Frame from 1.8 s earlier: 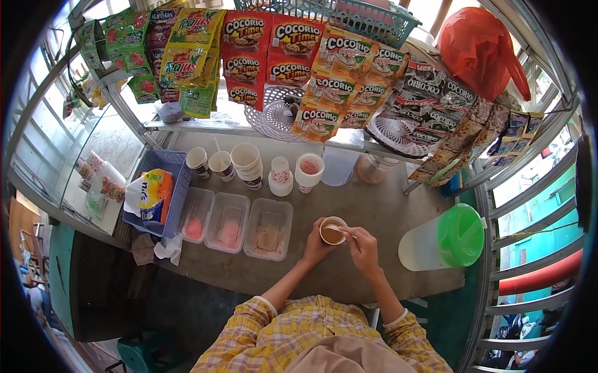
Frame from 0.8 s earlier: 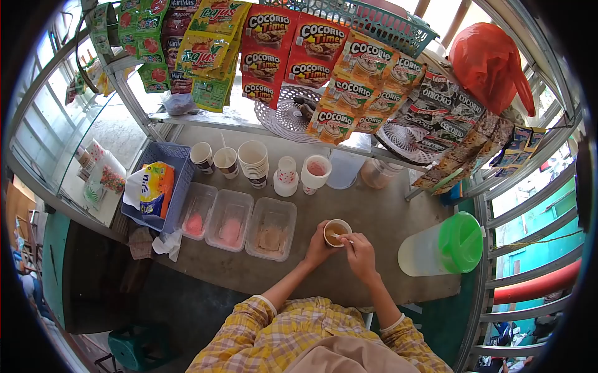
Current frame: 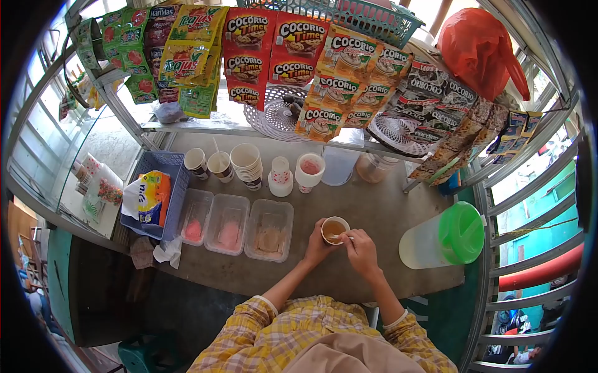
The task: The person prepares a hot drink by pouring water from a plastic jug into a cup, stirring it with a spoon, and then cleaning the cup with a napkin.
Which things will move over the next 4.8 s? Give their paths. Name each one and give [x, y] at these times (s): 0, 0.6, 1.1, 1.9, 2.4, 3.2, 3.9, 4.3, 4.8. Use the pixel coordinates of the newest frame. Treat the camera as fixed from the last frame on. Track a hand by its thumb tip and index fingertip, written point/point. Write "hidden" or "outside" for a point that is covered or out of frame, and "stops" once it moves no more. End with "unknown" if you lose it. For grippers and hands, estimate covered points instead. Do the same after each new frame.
right hand: [344, 237]/[343, 236] [346, 236]/[344, 236] [346, 234]/[344, 233] [344, 233]/[340, 233] [346, 232]/[345, 234] [350, 234]/[348, 234] [361, 225]/[356, 226] [362, 229]/[358, 233] [349, 231]/[346, 228]

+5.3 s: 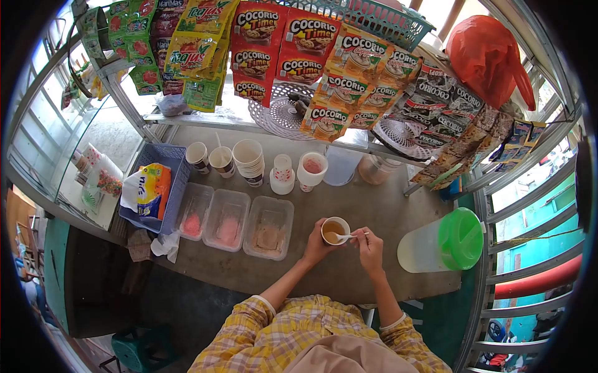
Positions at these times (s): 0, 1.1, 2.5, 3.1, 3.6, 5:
right hand: [360, 230]/[354, 235] [358, 231]/[353, 232] [351, 234]/[349, 234] [351, 231]/[349, 231] [355, 230]/[350, 231] [349, 235]/[346, 236]

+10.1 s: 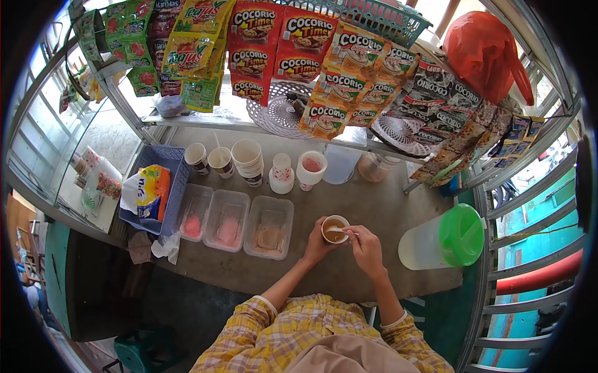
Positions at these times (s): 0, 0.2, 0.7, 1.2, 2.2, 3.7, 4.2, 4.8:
white plastic spoon: [341, 230] [342, 229] [343, 236] [347, 229] [352, 230] [350, 228] [349, 233] [353, 236]
right hand: [350, 232]/[347, 230] [350, 232]/[348, 230] [349, 234]/[348, 233] [355, 230]/[352, 228] [377, 226]/[365, 229] [373, 227]/[361, 227] [372, 230]/[360, 233] [371, 231]/[362, 236]

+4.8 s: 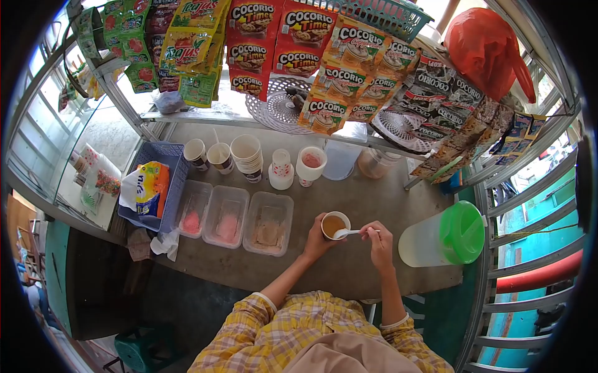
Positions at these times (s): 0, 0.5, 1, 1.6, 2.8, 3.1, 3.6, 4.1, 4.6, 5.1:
right hand: [371, 227]/[362, 232] [377, 223]/[369, 228] [370, 224]/[365, 231] [366, 224]/[357, 231] [359, 224]/[355, 222] [358, 226]/[358, 225] [360, 224]/[357, 226] [361, 223]/[355, 226] [355, 225]/[353, 226] [348, 229]/[348, 230]

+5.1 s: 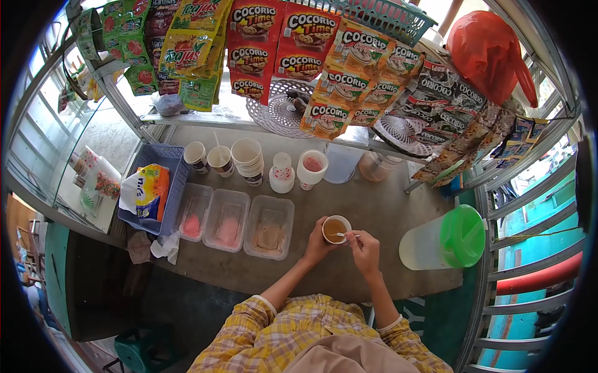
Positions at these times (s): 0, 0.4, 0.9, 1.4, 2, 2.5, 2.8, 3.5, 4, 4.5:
right hand: [350, 234]/[349, 234] [360, 232]/[357, 234] [356, 231]/[355, 231] [352, 233]/[351, 233] [359, 233]/[356, 236] [358, 230]/[356, 231] [354, 233]/[354, 232] [353, 234]/[351, 235] [362, 229]/[359, 230] [353, 232]/[352, 232]

